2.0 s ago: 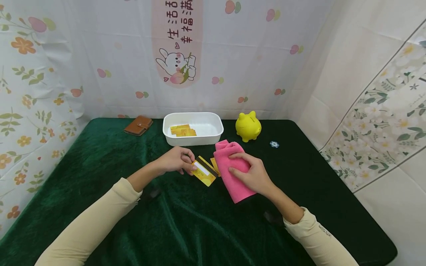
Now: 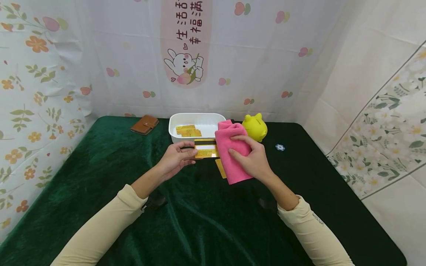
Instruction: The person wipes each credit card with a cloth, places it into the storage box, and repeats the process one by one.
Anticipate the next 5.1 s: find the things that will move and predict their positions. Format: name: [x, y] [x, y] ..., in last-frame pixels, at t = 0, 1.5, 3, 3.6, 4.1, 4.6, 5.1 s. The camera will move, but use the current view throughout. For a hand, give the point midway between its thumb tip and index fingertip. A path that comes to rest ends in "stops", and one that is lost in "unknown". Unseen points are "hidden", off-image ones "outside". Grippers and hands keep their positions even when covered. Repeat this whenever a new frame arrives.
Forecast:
pink cloth: [234, 152] [221, 153] [218, 161] [231, 162] [235, 162] stops
yellow credit card: [206, 149] [201, 149] [196, 142] [201, 137] [204, 137] [203, 134] [197, 133]
left hand: [198, 149] [200, 149] [195, 141] [190, 138] stops
right hand: [233, 145] [220, 147] [217, 156] [230, 156] [234, 156] stops

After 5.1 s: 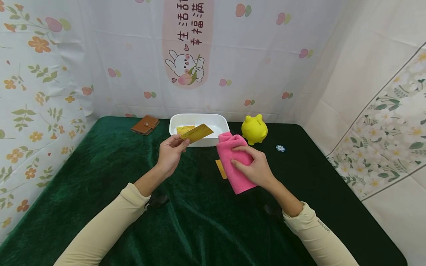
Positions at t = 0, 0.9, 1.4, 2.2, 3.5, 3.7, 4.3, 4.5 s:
pink cloth: [236, 163] [234, 159] [231, 153] [225, 148] [214, 150] [213, 151] [219, 165] [222, 170]
yellow credit card: [198, 134] [202, 139] [203, 141] [201, 143] [196, 145] [195, 143] [200, 134] [197, 129]
right hand: [235, 156] [234, 152] [232, 147] [225, 142] [213, 144] [212, 145] [217, 158] [219, 162]

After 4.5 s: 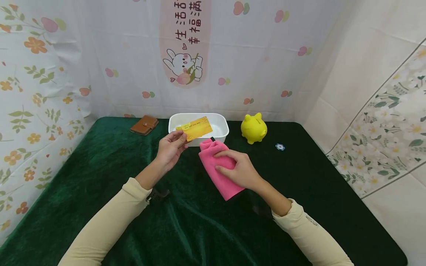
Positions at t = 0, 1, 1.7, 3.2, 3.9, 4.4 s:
pink cloth: [221, 169] [238, 164] [249, 166] [258, 170] [256, 170] [254, 171]
left hand: [187, 132] [184, 129] [203, 146] [226, 162] [222, 159] [216, 159]
right hand: [218, 162] [236, 156] [248, 157] [255, 162] stops

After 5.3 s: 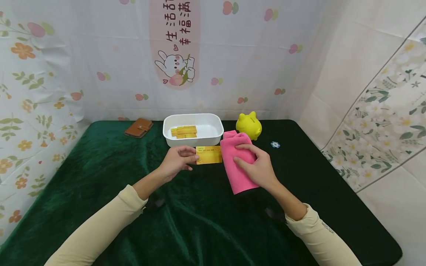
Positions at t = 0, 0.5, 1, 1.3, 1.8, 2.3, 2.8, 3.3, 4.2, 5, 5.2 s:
pink cloth: [239, 163] [233, 160] [230, 157] [226, 156] [219, 157] [216, 157] [218, 162] [226, 168] [240, 164] [237, 164] [235, 164]
yellow credit card: [209, 154] [206, 152] [204, 150] [203, 149] [201, 149] [197, 150] [197, 143] [199, 137] [201, 141] [196, 145] [195, 140]
left hand: [200, 155] [198, 153] [197, 150] [198, 150] [200, 149] [199, 149] [198, 143] [189, 140] [192, 143] stops
right hand: [238, 153] [232, 153] [228, 151] [225, 151] [219, 152] [215, 153] [217, 158] [224, 163] [238, 157] [235, 157] [234, 156]

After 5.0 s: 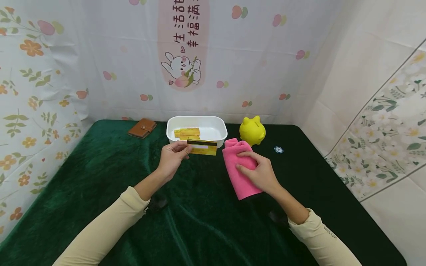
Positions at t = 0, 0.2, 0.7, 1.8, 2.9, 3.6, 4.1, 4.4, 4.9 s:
pink cloth: [242, 168] [240, 168] [237, 164] [232, 156] [219, 157] [219, 163] [231, 167] [237, 167] [249, 167]
yellow credit card: [202, 148] [201, 143] [204, 144] [207, 150] [201, 150] [198, 142] [196, 134] [192, 134] [189, 132]
left hand: [194, 146] [194, 146] [196, 148] [202, 149] [202, 147] [196, 142] [188, 136] [183, 135] [181, 132]
right hand: [240, 161] [239, 160] [237, 156] [232, 150] [218, 152] [218, 157] [229, 160] [235, 160] [248, 159]

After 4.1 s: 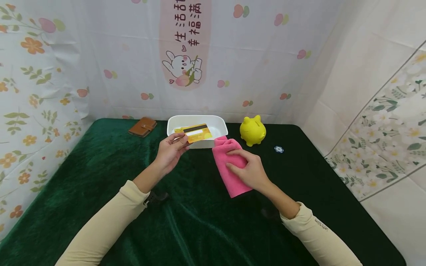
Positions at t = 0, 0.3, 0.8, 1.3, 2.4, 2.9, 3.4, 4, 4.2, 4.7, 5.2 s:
pink cloth: [232, 166] [238, 166] [249, 166] [253, 167] [269, 172] [266, 174] [268, 176] [266, 176] [266, 176] [268, 175] [261, 176]
yellow credit card: hidden hidden [237, 165] [237, 165] [237, 165] [237, 165] [242, 166] [242, 166] [242, 166] [239, 166] [223, 169]
left hand: [188, 135] [184, 134] [182, 131] [182, 131] [223, 156] [233, 157] [235, 159] [236, 162] [236, 162] [232, 160] [216, 162]
right hand: [230, 159] [236, 160] [248, 158] [253, 158] [270, 165] [268, 166] [269, 168] [267, 169] [267, 169] [269, 168] [262, 167]

